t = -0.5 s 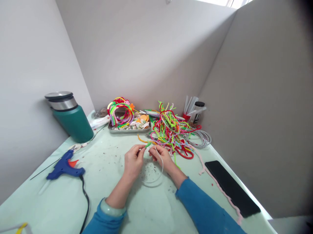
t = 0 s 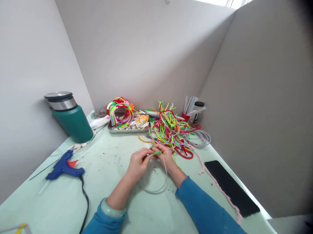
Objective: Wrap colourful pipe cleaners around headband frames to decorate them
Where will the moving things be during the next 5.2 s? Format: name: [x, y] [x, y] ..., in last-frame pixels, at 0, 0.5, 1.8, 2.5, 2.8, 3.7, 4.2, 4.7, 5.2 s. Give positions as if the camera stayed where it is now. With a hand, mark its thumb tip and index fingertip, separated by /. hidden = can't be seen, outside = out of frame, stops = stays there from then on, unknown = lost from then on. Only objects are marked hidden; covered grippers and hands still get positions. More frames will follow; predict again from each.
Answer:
white headband frame: [166, 172] [162, 167] [157, 164] [162, 169] [163, 171] [162, 170] [163, 168] [164, 171] [161, 164]
green pipe cleaner: [156, 153] [150, 148] [142, 147] [146, 150] [147, 152] [149, 149] [151, 146] [155, 150] [149, 147]
left hand: [152, 155]/[155, 155] [146, 150]/[148, 151] unknown
right hand: [153, 148]/[153, 151] [152, 149]/[152, 153] [146, 159]/[145, 161] [149, 151]/[150, 151] [150, 151]/[151, 153] [151, 149]/[153, 151] [152, 148]/[150, 153] [154, 147]/[154, 150] [154, 148]/[154, 151]

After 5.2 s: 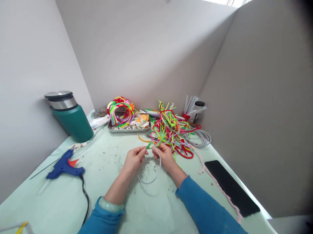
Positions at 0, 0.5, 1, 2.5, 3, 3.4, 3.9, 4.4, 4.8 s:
white headband frame: [160, 164] [163, 166] [162, 168] [159, 168] [162, 171] [159, 169] [160, 167] stops

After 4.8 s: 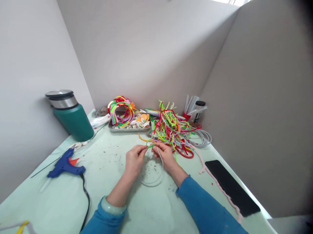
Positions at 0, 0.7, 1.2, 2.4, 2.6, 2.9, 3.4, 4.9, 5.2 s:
white headband frame: [163, 166] [155, 164] [155, 161] [157, 163] [157, 163] [158, 164] [160, 165] [160, 169] [162, 171]
green pipe cleaner: [149, 146] [150, 146] [149, 145] [150, 150] [150, 150] [152, 149] [149, 149] [153, 152] [154, 152]
left hand: [147, 149]/[150, 148] [150, 149]/[150, 148] [150, 149]/[150, 151] [148, 152]/[151, 158] [149, 153]/[150, 160] [148, 154]/[149, 162] [148, 153]/[149, 161] [151, 154]/[149, 158] [151, 153]/[148, 157]
right hand: [153, 147]/[151, 147] [153, 148]/[152, 149] [153, 149]/[153, 152] [152, 149]/[148, 149] [151, 149]/[147, 150] [149, 150]/[147, 155] [152, 148]/[150, 145] [148, 154]/[146, 148] [148, 154]/[145, 148]

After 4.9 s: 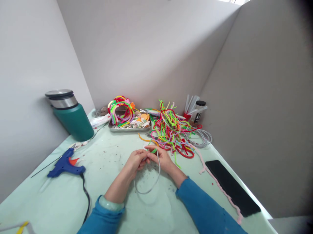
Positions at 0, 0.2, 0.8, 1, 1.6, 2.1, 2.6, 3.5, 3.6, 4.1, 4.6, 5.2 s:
white headband frame: [159, 169] [162, 170] [166, 170] [166, 169] [165, 167] [164, 167] [163, 166] [161, 163] [161, 163] [163, 164] [161, 166] [160, 166]
green pipe cleaner: [153, 151] [154, 152] [152, 150] [152, 148] [152, 148] [151, 147] [150, 146] [148, 147] stops
left hand: [150, 153]/[148, 157] [150, 153]/[148, 156] [151, 148]/[149, 151] [151, 149]/[150, 150] [150, 150]/[149, 150] [148, 149]/[149, 150] [146, 148]/[147, 149] [146, 147]/[147, 148] [146, 148]/[148, 148] [148, 150]/[151, 149] [147, 151]/[149, 150] [147, 150]/[148, 156]
right hand: [148, 154]/[146, 148] [148, 154]/[145, 148] [148, 154]/[147, 155] [149, 153]/[148, 156] [149, 151]/[149, 154] [148, 152]/[148, 153] [149, 152]/[148, 154] [150, 151]/[147, 154] [151, 151]/[147, 153] [151, 152]/[147, 152] [150, 152]/[146, 151] [151, 151]/[148, 144]

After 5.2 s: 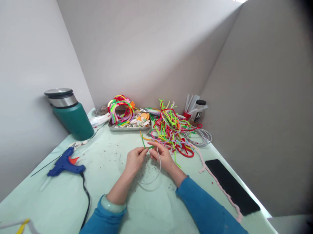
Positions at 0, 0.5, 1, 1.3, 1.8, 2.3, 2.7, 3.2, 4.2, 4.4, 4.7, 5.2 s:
left hand: [147, 150]/[149, 155] [150, 150]/[149, 158] [150, 149]/[148, 152] [149, 148]/[145, 148] [149, 148]/[149, 152] [148, 150]/[150, 146] [148, 151]/[152, 149] [146, 149]/[147, 150] stops
right hand: [151, 151]/[148, 143] [151, 149]/[151, 150] [152, 150]/[151, 151] [151, 150]/[151, 151] [151, 151]/[151, 152] [153, 147]/[153, 148] [153, 147]/[152, 149] [149, 150]/[149, 150] [153, 148]/[148, 152] [153, 148]/[149, 153] [151, 150]/[147, 153] [150, 152]/[147, 150]

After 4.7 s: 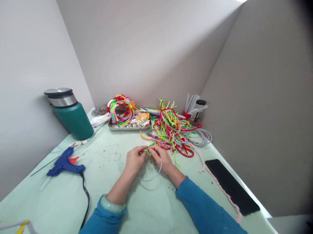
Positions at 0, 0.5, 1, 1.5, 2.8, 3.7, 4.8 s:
white headband frame: [162, 162] [162, 162] [163, 165] [165, 168] [165, 165] [161, 162] [163, 160]
left hand: [146, 151]/[148, 148] [146, 149]/[148, 150] [150, 149]/[145, 158] [150, 147]/[147, 156] [149, 151]/[153, 151] [149, 149]/[150, 151] [147, 148]/[148, 150]

